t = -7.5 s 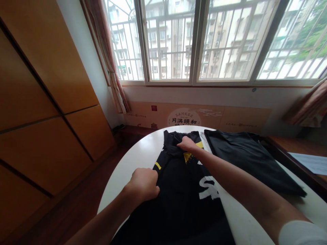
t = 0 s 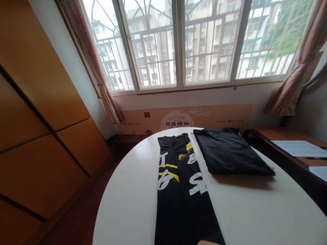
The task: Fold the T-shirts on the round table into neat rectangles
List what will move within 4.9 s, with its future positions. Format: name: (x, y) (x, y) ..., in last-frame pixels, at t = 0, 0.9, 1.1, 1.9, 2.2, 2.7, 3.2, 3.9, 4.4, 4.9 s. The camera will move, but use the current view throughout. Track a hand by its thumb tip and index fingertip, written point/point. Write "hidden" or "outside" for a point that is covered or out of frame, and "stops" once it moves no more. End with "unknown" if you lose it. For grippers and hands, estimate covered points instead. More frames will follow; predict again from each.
black T-shirt with white and yellow print: hidden hidden (184, 198) (181, 185) (181, 186) (181, 185) (182, 184) (182, 185) (175, 181) (175, 181)

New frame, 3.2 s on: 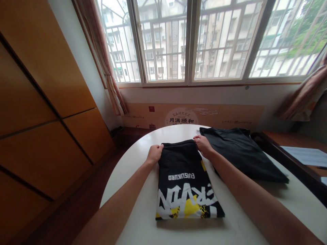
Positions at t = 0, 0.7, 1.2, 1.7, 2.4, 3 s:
left hand: (163, 145)/(162, 152) (176, 158)/(168, 149) (167, 152)/(165, 146) (173, 154)/(172, 146) (163, 152)/(159, 155) (186, 148)/(185, 150)
right hand: (193, 140)/(190, 140) (183, 152)/(182, 144) outside/(155, 212) (161, 241)/(147, 227) (185, 145)/(188, 146) (200, 141)/(198, 139)

